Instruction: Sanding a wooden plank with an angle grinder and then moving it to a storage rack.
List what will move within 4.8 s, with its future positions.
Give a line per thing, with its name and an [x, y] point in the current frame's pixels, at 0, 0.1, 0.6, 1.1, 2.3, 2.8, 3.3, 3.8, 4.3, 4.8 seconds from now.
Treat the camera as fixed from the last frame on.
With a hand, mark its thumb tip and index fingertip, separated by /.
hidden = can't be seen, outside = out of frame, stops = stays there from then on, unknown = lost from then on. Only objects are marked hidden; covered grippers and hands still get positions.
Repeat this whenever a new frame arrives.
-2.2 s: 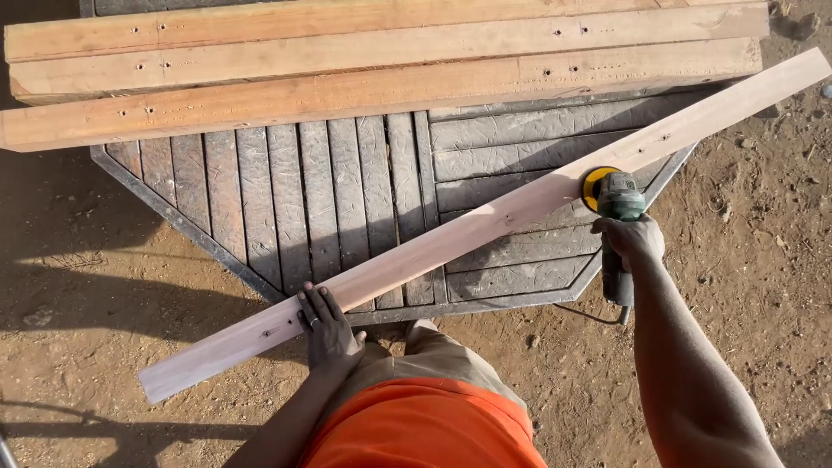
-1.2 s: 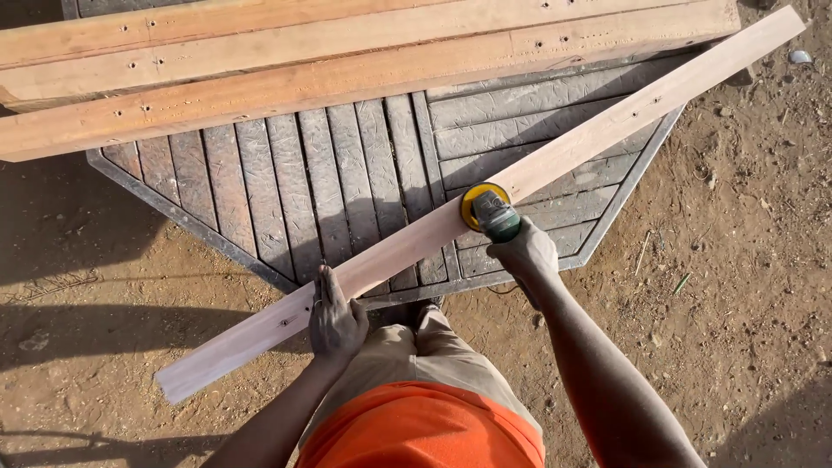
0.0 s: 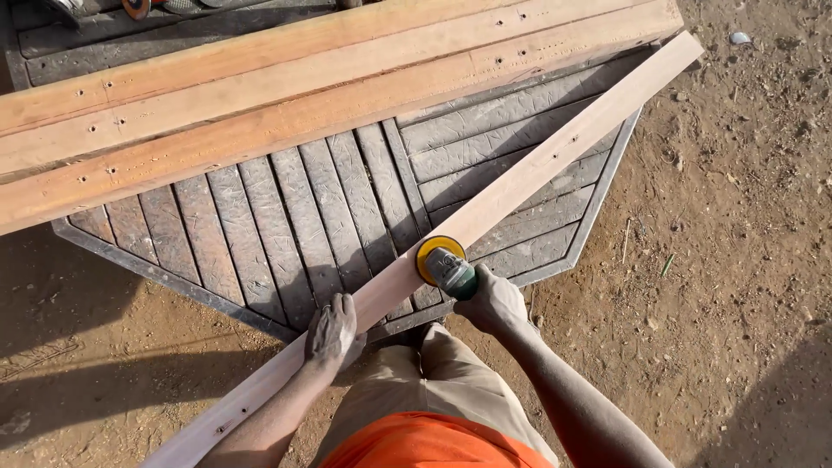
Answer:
long pale pinkish wooden plank: [410, 270] [389, 287] [407, 275] [421, 264] [407, 276] [402, 279] [417, 270] [421, 266] [391, 287] [430, 260]
green angle grinder with yellow sanding disc: [458, 278] [454, 281] [573, 183] [572, 168] [600, 141] [497, 250] [598, 161] [689, 79] [612, 145] [728, 47]
left hand: [339, 315]/[340, 304] [312, 342]/[316, 325] [390, 331]/[354, 298] [444, 312]/[413, 280] [377, 305]/[343, 326] [378, 310]/[339, 335] [401, 292]/[360, 277] [498, 219]/[484, 184] [463, 231]/[452, 209] [500, 216]/[488, 189]
right hand: [448, 307]/[473, 282] [456, 310]/[470, 284] [564, 209]/[584, 189] [571, 196]/[587, 176] [595, 165]/[610, 152] [499, 277]/[511, 251] [595, 189]/[609, 166] [673, 108]/[692, 95] [619, 165]/[620, 145] [716, 76]/[727, 68]

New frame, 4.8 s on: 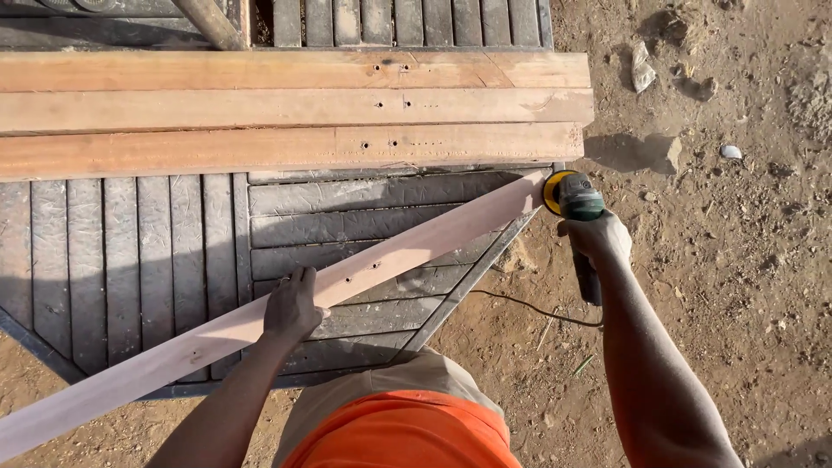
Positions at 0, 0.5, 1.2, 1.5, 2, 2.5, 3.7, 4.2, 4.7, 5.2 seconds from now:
long pale pinkish wooden plank: [195, 348] [195, 349] [192, 351] [203, 352] [254, 347] [209, 361] [261, 345] [257, 341] [258, 325] [231, 315]
green angle grinder with yellow sanding disc: [584, 208] [479, 234] [455, 288] [581, 257] [506, 292] [265, 350] [675, 289] [679, 305] [417, 321] [252, 305]
left hand: [314, 310]/[312, 278] [311, 313]/[310, 278] [315, 310]/[310, 278] [327, 315]/[322, 282] [363, 343]/[345, 302] [200, 375]/[142, 352] [219, 356]/[142, 346] [214, 370]/[201, 327] [212, 342]/[220, 314] [225, 346]/[224, 301]
right hand: [561, 235]/[583, 227] [467, 261]/[491, 239] [445, 314]/[465, 287] [552, 280]/[583, 274] [478, 322]/[508, 313] [238, 399]/[287, 351] [649, 312]/[673, 306] [643, 326]/[685, 335] [381, 356]/[427, 335] [219, 354]/[283, 312]

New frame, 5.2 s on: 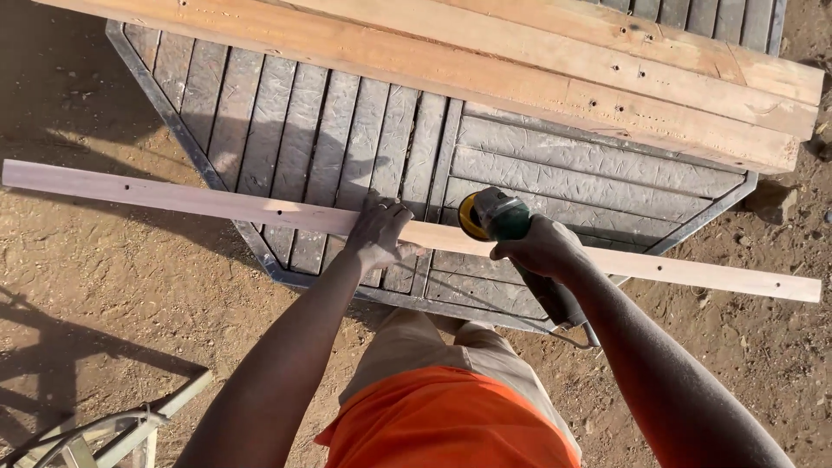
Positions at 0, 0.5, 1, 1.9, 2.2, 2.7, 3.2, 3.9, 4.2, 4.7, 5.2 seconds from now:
long pale pinkish wooden plank: [416, 234] [427, 235] [446, 239] [435, 225] [442, 203] [427, 201] [424, 205] [441, 203] [436, 204] [435, 192] [449, 184]
green angle grinder with yellow sanding disc: [510, 221] [516, 229] [729, 272] outside [728, 257] [511, 182] [574, 192] outside outside [678, 225] [521, 180]
left hand: [403, 262]/[413, 219] [423, 261]/[424, 214] [421, 245]/[418, 219] [421, 236]/[412, 204] [443, 221]/[438, 178] [447, 201]/[421, 173] [430, 229]/[421, 194] [439, 223]/[425, 179] [425, 229]/[429, 182] [428, 204]/[421, 168] [438, 196]/[434, 178]
right hand: [481, 257]/[522, 238] [494, 266]/[523, 251] [709, 299]/[730, 296] [820, 311]/outside [697, 277]/[722, 273] [492, 214]/[523, 201] [559, 222]/[584, 210] outside outside [648, 244]/[682, 236] [497, 205]/[536, 191]

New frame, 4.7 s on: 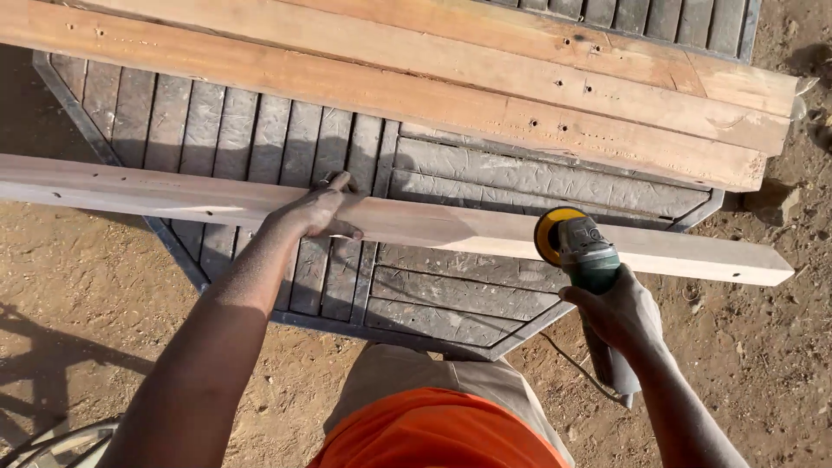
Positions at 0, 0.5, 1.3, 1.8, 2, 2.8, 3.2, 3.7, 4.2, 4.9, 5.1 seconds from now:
long pale pinkish wooden plank: [367, 218] [377, 212] [366, 219] [382, 216] [373, 199] [377, 208] [376, 205] [379, 213] [385, 212] [369, 209] [371, 207]
green angle grinder with yellow sanding disc: [593, 266] [426, 219] [736, 255] outside [820, 310] [452, 235] [406, 183] [521, 201] [799, 214] [769, 268] [687, 264]
left hand: [356, 232]/[354, 193] [363, 226]/[364, 204] [343, 202]/[341, 181] [356, 226]/[362, 197] [360, 210]/[363, 183] [341, 231]/[349, 189] [347, 227]/[346, 186] [343, 232]/[348, 194] [354, 223]/[353, 192] [350, 228]/[344, 181] [329, 229]/[345, 176]
right hand: [558, 288]/[601, 276] [397, 248]/[448, 228] [704, 280]/[733, 288] [814, 313]/outside [771, 314]/[799, 335] [428, 262]/[475, 246] [383, 215]/[427, 197] [496, 230]/[538, 220] [762, 241]/[781, 246] [725, 280]/[752, 289] [655, 281]/[694, 272]

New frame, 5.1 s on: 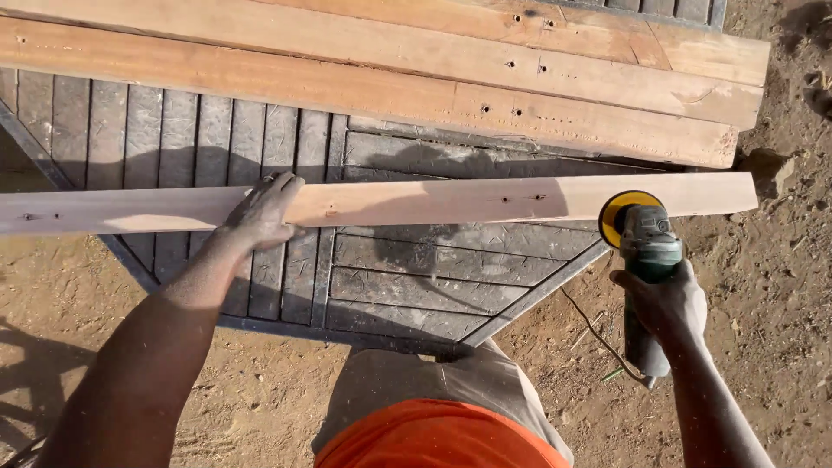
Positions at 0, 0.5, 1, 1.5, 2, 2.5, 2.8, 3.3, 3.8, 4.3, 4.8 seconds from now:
long pale pinkish wooden plank: [331, 205] [334, 193] [335, 193] [319, 195] [325, 204] [331, 210] [330, 210] [330, 211] [401, 224] [433, 242] [405, 245]
green angle grinder with yellow sanding disc: [651, 255] [384, 237] [448, 222] [818, 223] [789, 268] [619, 258] [463, 257] [496, 253] [632, 316] [596, 246] [485, 314]
left hand: [289, 230]/[302, 175] [300, 218]/[293, 181] [299, 219]/[289, 189] [298, 223]/[299, 168] [291, 230]/[300, 176] [275, 239]/[261, 182] [233, 236]/[189, 201] [253, 242]/[236, 194] [301, 251]/[302, 200] [300, 263]/[271, 234] [9, 278]/outside
right hand: [617, 274]/[661, 263] [372, 264]/[411, 242] [441, 251]/[474, 232] [773, 244]/[807, 244] [745, 272]/[781, 284] [589, 277]/[635, 272] [444, 285]/[481, 270] [471, 280]/[514, 267] [594, 332]/[625, 330] [563, 274]/[592, 276] [458, 326]/[473, 329]

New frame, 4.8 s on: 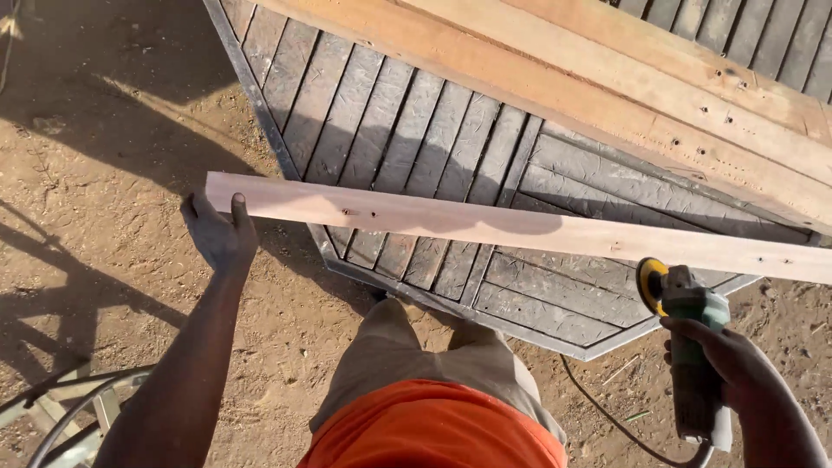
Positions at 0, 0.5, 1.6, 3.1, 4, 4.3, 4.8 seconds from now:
long pale pinkish wooden plank: [618, 241] [615, 233] [510, 212] [545, 209] [601, 212] [520, 195] [500, 188]
green angle grinder with yellow sanding disc: [695, 315] [703, 231] [336, 167] [714, 268] [547, 192] [398, 162] [213, 124]
left hand: [234, 194]/[193, 186] [205, 197]/[205, 190] [217, 191]/[234, 197] [190, 141]/[208, 154] [209, 164]/[229, 172] [220, 167]/[235, 166] [230, 178]/[245, 174]
right hand: [665, 322]/[669, 328] [668, 255]/[690, 257] [316, 200]/[351, 195] [670, 283]/[688, 295] [519, 220]/[542, 222] [378, 195]/[409, 194] [200, 150]/[231, 148]

